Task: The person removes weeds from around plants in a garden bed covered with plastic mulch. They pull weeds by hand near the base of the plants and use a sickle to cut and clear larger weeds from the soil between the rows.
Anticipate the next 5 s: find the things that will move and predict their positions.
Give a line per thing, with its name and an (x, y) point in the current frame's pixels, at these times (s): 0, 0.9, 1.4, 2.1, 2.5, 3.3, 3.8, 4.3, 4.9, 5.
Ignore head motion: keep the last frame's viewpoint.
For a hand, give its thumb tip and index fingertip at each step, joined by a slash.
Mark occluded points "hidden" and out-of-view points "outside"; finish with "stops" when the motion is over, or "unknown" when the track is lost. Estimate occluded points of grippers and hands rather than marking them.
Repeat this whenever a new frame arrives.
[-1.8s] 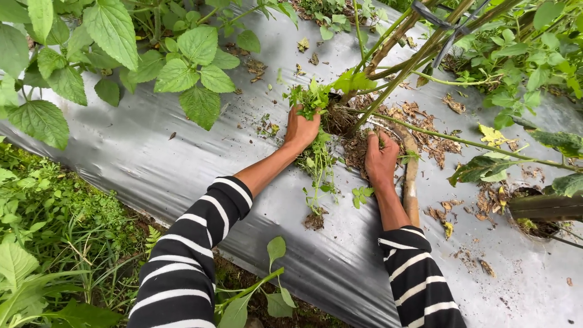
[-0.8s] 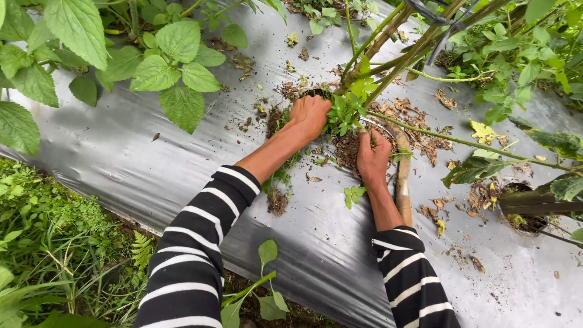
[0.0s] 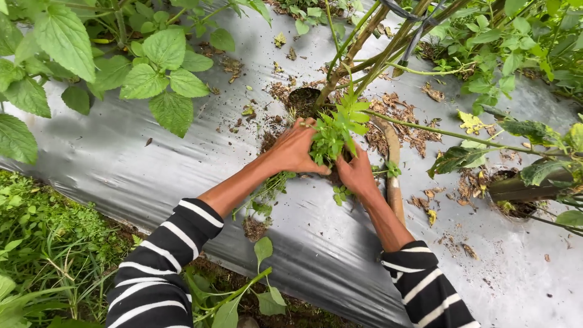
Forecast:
sickle with wooden handle: (393, 171) (393, 171) (373, 234) (208, 296) (217, 286) (216, 297) (233, 307) (219, 275) (202, 247) (198, 264)
bunch of small weeds with a fern frond: (319, 150) (351, 205) (300, 275) outside outside stops
short broad-leaved weed stalk: (244, 292) (244, 292) (244, 292) (244, 292) (244, 292) outside outside outside outside outside
left hand: (326, 173)/(318, 132) (334, 194)/(354, 184) (276, 266)/(291, 249) outside outside outside outside outside outside outside
right hand: (335, 153)/(334, 142) (396, 216)/(398, 200) (364, 287)/(368, 271) outside/(228, 323) outside/(232, 309) outside/(226, 321) outside/(248, 325) (228, 318)/(231, 308) (198, 306)/(199, 299) (207, 308)/(208, 305)

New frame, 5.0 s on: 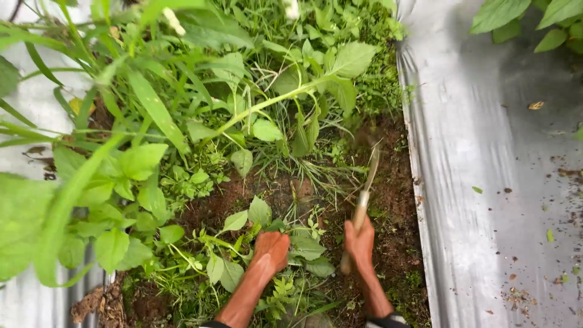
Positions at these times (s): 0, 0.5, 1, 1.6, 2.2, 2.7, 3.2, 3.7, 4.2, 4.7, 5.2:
sickle with wooden handle: (366, 191) (396, 185) (405, 165) (371, 164) (409, 153) (386, 139) (372, 156) (371, 174) (390, 184) (385, 176) (369, 212)
left hand: (283, 251)/(283, 259) (274, 253)/(282, 260) (262, 257)/(263, 268) (312, 225)/(311, 229) (305, 213)/(307, 206) (302, 219)/(304, 219) (302, 213)/(309, 213) (298, 216)/(303, 211) (297, 237)/(299, 222) (295, 230)/(296, 218) (296, 222)/(302, 215)
right hand: (351, 222)/(352, 221) (366, 212)/(369, 211) (370, 193)/(374, 188) (356, 196)/(357, 193) (370, 180)/(374, 175) (363, 175)/(367, 170) (355, 183)/(359, 179) (352, 204)/(354, 200) (359, 211)/(364, 202) (355, 210)/(360, 204) (351, 244)/(353, 241)

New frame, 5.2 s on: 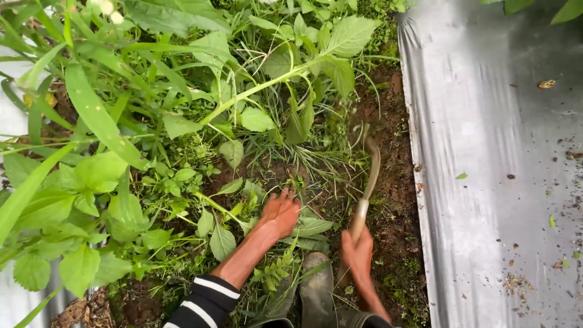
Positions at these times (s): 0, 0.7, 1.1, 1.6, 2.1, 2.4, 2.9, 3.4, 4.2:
sickle with wooden handle: (365, 200) (357, 187) (346, 200) (370, 197) (353, 217) (359, 220) (353, 190) (351, 196) (365, 189)
left hand: (290, 214)/(296, 205) (294, 217)/(294, 203) (297, 213)/(298, 212) (298, 211)/(297, 214) (299, 210)/(295, 208) (299, 210)/(292, 214) (290, 224)/(286, 206) stops
right hand: (347, 233)/(349, 229) (341, 218)/(343, 213) (341, 230)/(343, 227) (351, 234)/(353, 230) (344, 252)/(347, 246) (348, 254)/(350, 247) (340, 222)/(340, 220) (335, 226)/(336, 229) (344, 218)/(344, 218)

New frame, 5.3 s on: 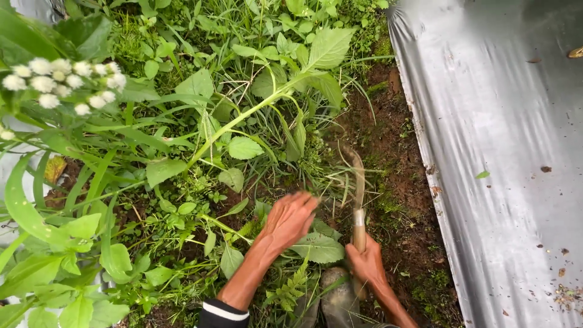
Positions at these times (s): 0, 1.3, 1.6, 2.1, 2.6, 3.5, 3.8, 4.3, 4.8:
sickle with wooden handle: (359, 209) (385, 199) (380, 211) (387, 210) (368, 193) (351, 198) (344, 196) (352, 175) (351, 186)
left hand: (304, 210)/(317, 200) (307, 191)/(319, 186) (326, 177)/(343, 147) (330, 161)/(331, 166) (280, 196)/(286, 196) (278, 204)/(275, 193) (281, 198)/(282, 194) (285, 192)/(290, 195) (287, 217)/(284, 197)
right hand: (350, 246)/(352, 244) (362, 236)/(365, 234) (361, 248)/(363, 246) (366, 248)/(369, 244) (366, 223)/(353, 228) (352, 221)/(343, 234) (346, 222)/(338, 232) (346, 204)/(339, 215) (349, 209)/(338, 224)

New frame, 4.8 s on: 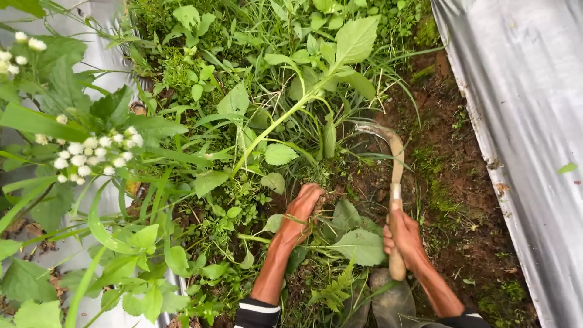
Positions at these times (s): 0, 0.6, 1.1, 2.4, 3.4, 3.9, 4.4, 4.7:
sickle with wooden handle: (396, 182) (382, 191) (384, 169) (375, 171) (387, 190) (394, 204) (399, 198) (366, 235)
tall broad-leaved weed with pale stem: (300, 104) (300, 104) (300, 104) (300, 104) (300, 104) (297, 140) (282, 206) (288, 228)
left hand: (328, 216)/(325, 196) (325, 211)/(324, 199) (319, 199)/(328, 196) (304, 201)/(315, 205) (291, 246)/(304, 215) (330, 218)/(303, 167) (305, 264)/(303, 269) (318, 276)/(308, 244)
right hand: (395, 207)/(384, 222) (385, 209)/(375, 227) (385, 191)/(380, 211) (378, 199)/(373, 219) (390, 223)/(386, 237) (397, 240)/(395, 253) (400, 234)/(399, 250) (386, 261)/(391, 276)

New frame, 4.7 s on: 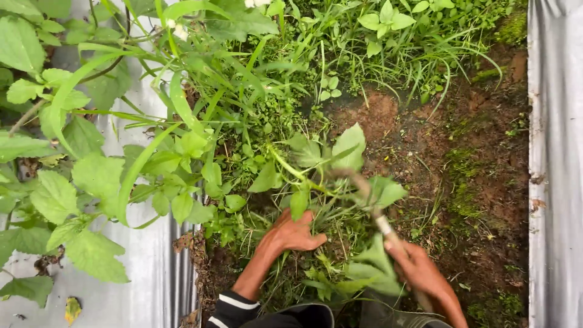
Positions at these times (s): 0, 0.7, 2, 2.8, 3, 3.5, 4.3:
sickle with wooden handle: (379, 217) (413, 186) (386, 185) (381, 187) (399, 164) (407, 190) (432, 201)
tall broad-leaved weed with pale stem: (314, 184) (314, 196) (314, 187) (334, 218) (334, 212) (339, 195) (339, 205)
left hand: (326, 240)/(321, 210) (318, 217)/(326, 212) (317, 214)/(292, 179) (318, 237)/(307, 217) (320, 230)/(311, 202) (350, 231)/(345, 200) (345, 236)/(345, 213)
right hand: (393, 245)/(392, 261) (403, 221)/(409, 229) (395, 199)/(392, 226) (400, 194)/(386, 208) (386, 210)/(377, 219) (411, 223)/(399, 233) (425, 227)/(411, 239)

